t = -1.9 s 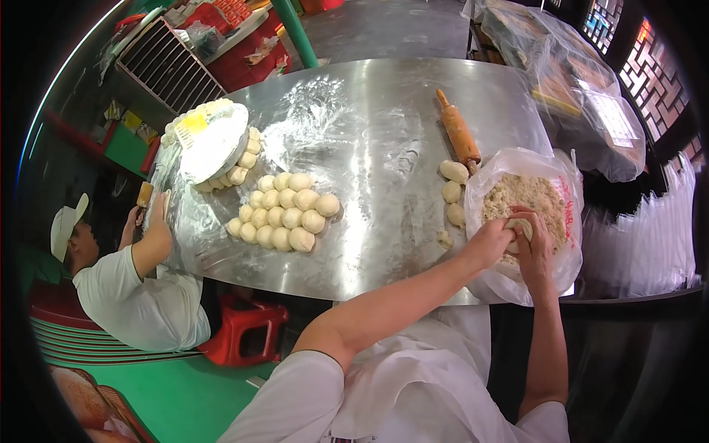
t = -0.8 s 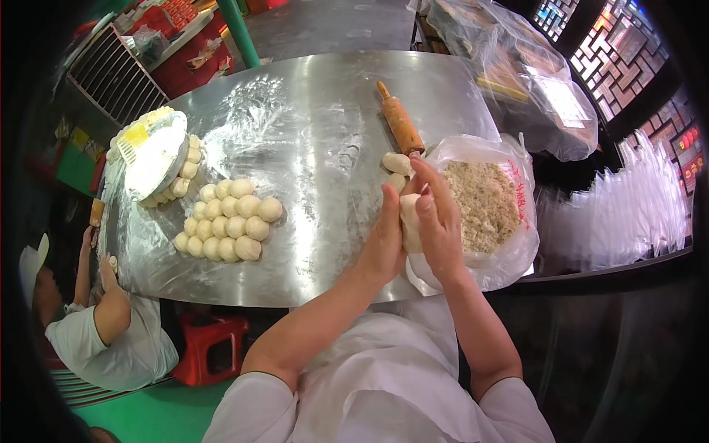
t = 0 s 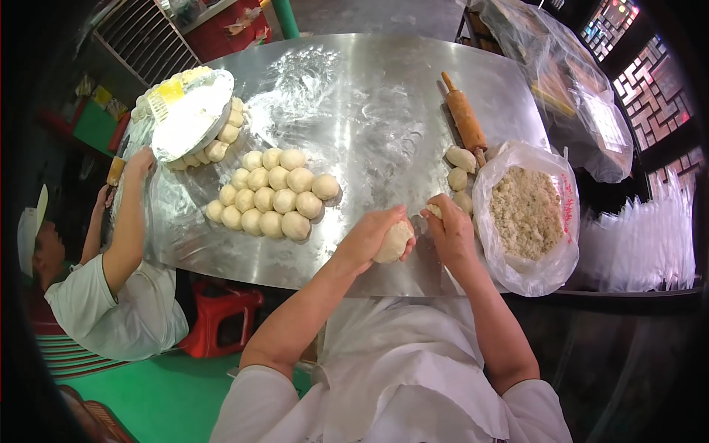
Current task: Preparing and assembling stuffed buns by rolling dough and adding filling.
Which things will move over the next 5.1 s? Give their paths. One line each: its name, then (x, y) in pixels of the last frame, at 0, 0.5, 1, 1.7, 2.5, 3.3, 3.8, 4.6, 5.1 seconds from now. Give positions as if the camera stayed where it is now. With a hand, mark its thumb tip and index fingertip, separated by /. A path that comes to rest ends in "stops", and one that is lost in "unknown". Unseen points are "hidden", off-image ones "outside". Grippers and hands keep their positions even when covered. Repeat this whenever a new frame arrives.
stuffed dough bun: (393, 240) (313, 166) stops
white dough bun: (461, 158) (461, 158) (461, 158) (451, 164) (383, 222) (434, 208) (501, 204) (509, 207) (533, 218)
left hand: (398, 203)/(414, 233) (331, 158)/(317, 156) (451, 193)/(459, 173) (451, 171)/(450, 151) (401, 207)/(407, 181) (434, 199)/(436, 194) (505, 189)/(505, 189) (514, 205)/(516, 191) (530, 202)/(535, 213)
right hand: (423, 216)/(429, 211) (453, 247)/(454, 232) (449, 246)/(455, 232) (448, 244)/(452, 230) (439, 237)/(437, 223) (491, 230)/(507, 213) (517, 219)/(530, 204) (524, 228)/(531, 209) (529, 216)/(531, 193)

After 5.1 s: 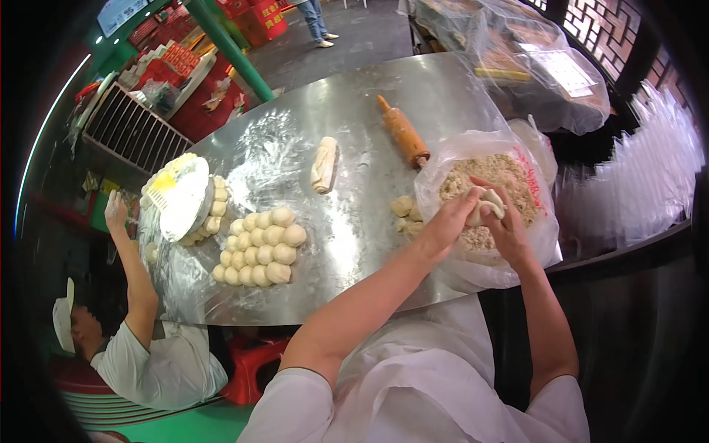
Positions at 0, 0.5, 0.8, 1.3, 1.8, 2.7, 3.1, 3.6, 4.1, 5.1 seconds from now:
white dough bun: (485, 206) (477, 218) (482, 215) (473, 213) (406, 238) (313, 221) (297, 221) stops
rolled dough log: (323, 164) (323, 164) (323, 164) (323, 164) (323, 164) (323, 164) (317, 166) (380, 170) stops
left hand: (476, 191)/(491, 199) (468, 204)/(481, 206) (475, 194)/(496, 209) (434, 173)/(458, 179) (392, 201)/(422, 197) (323, 218)/(309, 209) (223, 268)/(226, 261) (218, 296)/(222, 289) (222, 301)/(224, 294) (220, 293)/(223, 286)
right hand: (481, 205)/(477, 181) (473, 214)/(474, 199) (475, 212)/(483, 204) (459, 212)/(458, 207) (429, 200)/(431, 194) (398, 249)/(390, 236) (345, 183)/(318, 179) (348, 211)/(338, 187) (248, 176)/(249, 178) (238, 232)/(235, 234)

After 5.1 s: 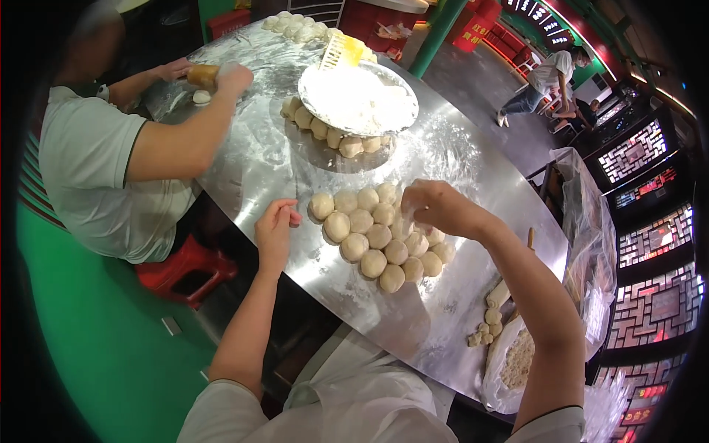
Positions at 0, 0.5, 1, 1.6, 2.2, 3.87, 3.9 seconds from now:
cluster of round buns: (397, 221) (397, 221) (397, 221) (399, 210) (410, 157) (400, 132) (400, 132)
left hand: (287, 208)/(297, 204) (286, 213)/(285, 196) (315, 224)/(296, 193) (377, 223)/(376, 176) (406, 188)/(400, 177) (304, 174)/(276, 166) (302, 175)/(274, 166)
right hand: (415, 216)/(409, 212) (453, 247)/(449, 237) (423, 260)/(450, 238) (404, 241)/(439, 208) (428, 162)/(441, 145) (355, 288)/(361, 262) (355, 293)/(358, 268)

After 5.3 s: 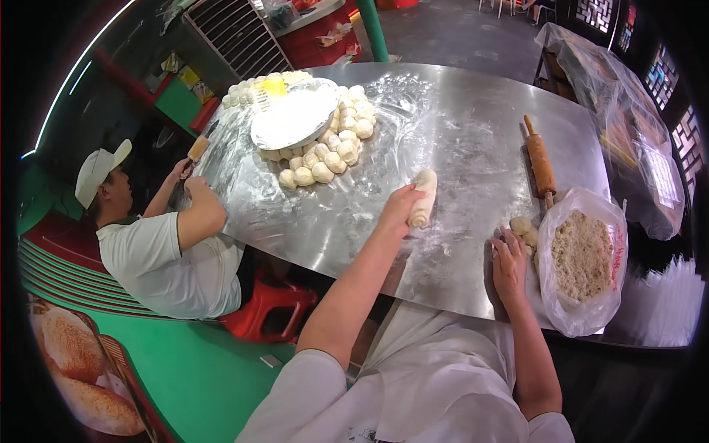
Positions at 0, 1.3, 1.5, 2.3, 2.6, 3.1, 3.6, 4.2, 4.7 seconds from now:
rolled dough log: (422, 198) (464, 232) (462, 247) (479, 236) (456, 236) (467, 243) (468, 236) (470, 240) (457, 256)
short dough chunk: hidden hidden hidden (491, 209) (514, 177) stops
short dough chunk: hidden hidden hidden hidden hidden (482, 214) (497, 184) stops
short dough chunk: hidden hidden hidden hidden hidden hidden (472, 224) (519, 195) (529, 189)
left hand: (424, 193)/(426, 184) (457, 248)/(459, 224) (455, 262)/(458, 232) (476, 215)/(488, 230) (456, 192)/(471, 204) (463, 208)/(479, 231) (470, 195)/(475, 209) (474, 213)/(484, 228) (457, 265)/(458, 250)
right hand: (498, 255)/(495, 242) (470, 240)/(477, 220) (477, 259)/(480, 242) (477, 220)/(486, 206) (486, 220)/(501, 192) (470, 225)/(485, 207) (458, 247)/(474, 217) (513, 213)/(526, 200) (500, 264)/(502, 250)

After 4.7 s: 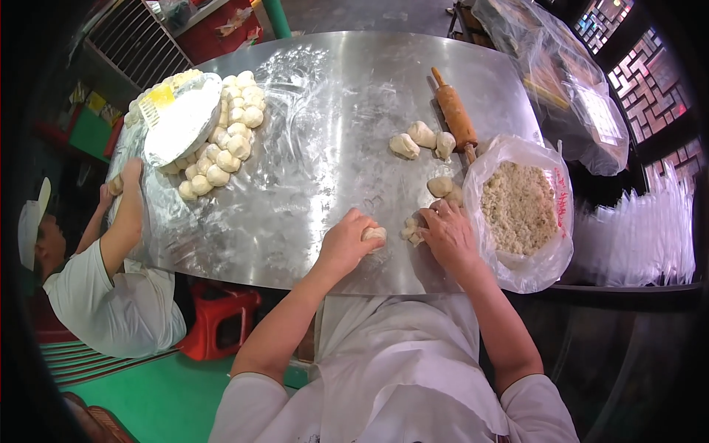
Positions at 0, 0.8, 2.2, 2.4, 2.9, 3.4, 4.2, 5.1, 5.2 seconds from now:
rolled dough log: (373, 235) (398, 224) (353, 224) (302, 195) (369, 220) (477, 214) (500, 197) (508, 211) (510, 210)
left hand: (377, 243)/(375, 226) (404, 243)/(402, 214) (349, 227)/(343, 210) (299, 184)/(307, 168) (374, 216)/(376, 198) (486, 204)/(492, 200) (517, 206)/(501, 196) (504, 199)/(508, 201) (510, 208)/(515, 210)
right hand: (425, 232)/(425, 216) (407, 231)/(403, 215) (392, 253)/(388, 246) (304, 312)/(292, 280) (513, 207)/(517, 193) (470, 206)/(473, 193) (507, 218)/(512, 202) (502, 216)/(510, 190) (508, 210)/(509, 189)

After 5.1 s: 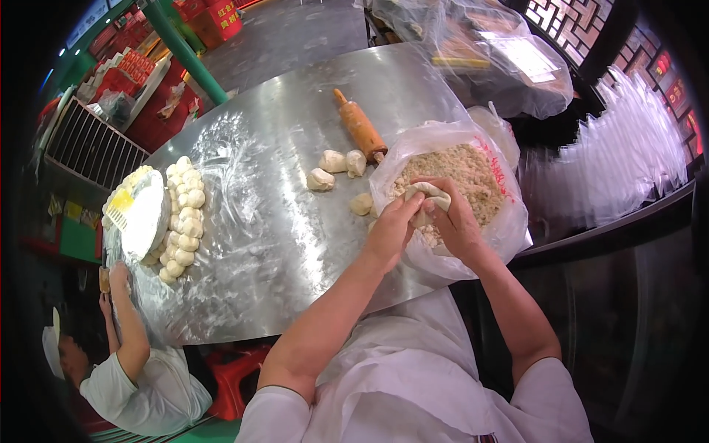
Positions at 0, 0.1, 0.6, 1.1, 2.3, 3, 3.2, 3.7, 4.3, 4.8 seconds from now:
rolled dough log: (428, 200) (428, 199) (391, 224) (332, 232) (280, 280) (270, 292) (291, 296) (297, 295) (241, 272) (242, 283)
left hand: (418, 191)/(429, 189) (425, 198)/(438, 196) (377, 207)/(397, 208) (314, 219)/(341, 213) (271, 263)/(282, 269) (254, 274)/(271, 269) (272, 263)/(291, 252) (284, 270)/(308, 274) (231, 263)/(230, 257) (255, 284)/(229, 264)
right hand: (420, 209)/(421, 179) (425, 201)/(421, 179) (393, 232)/(386, 205) (328, 243)/(323, 219) (300, 258)/(298, 252) (282, 290)/(285, 293) (280, 281)/(286, 273) (325, 251)/(329, 245) (367, 245)/(369, 240) (360, 251)/(358, 237)

